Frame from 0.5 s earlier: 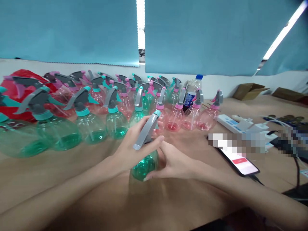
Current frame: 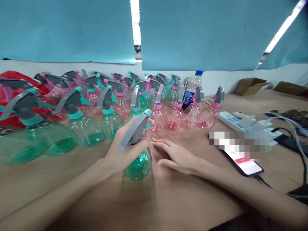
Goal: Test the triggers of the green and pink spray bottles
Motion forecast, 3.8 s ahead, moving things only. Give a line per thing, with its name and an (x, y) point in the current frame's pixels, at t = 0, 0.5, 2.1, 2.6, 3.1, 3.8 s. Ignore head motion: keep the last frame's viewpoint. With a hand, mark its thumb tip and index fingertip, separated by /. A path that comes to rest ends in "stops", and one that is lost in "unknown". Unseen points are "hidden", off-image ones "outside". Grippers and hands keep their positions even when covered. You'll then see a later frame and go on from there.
green spray bottle with grey trigger head: (137, 151) (135, 145) hidden (136, 143) stops
left hand: (148, 138)/(150, 128) (144, 135)/(148, 122) unknown
right hand: (155, 169)/(150, 146) (158, 160)/(154, 146) (159, 161)/(155, 144) stops

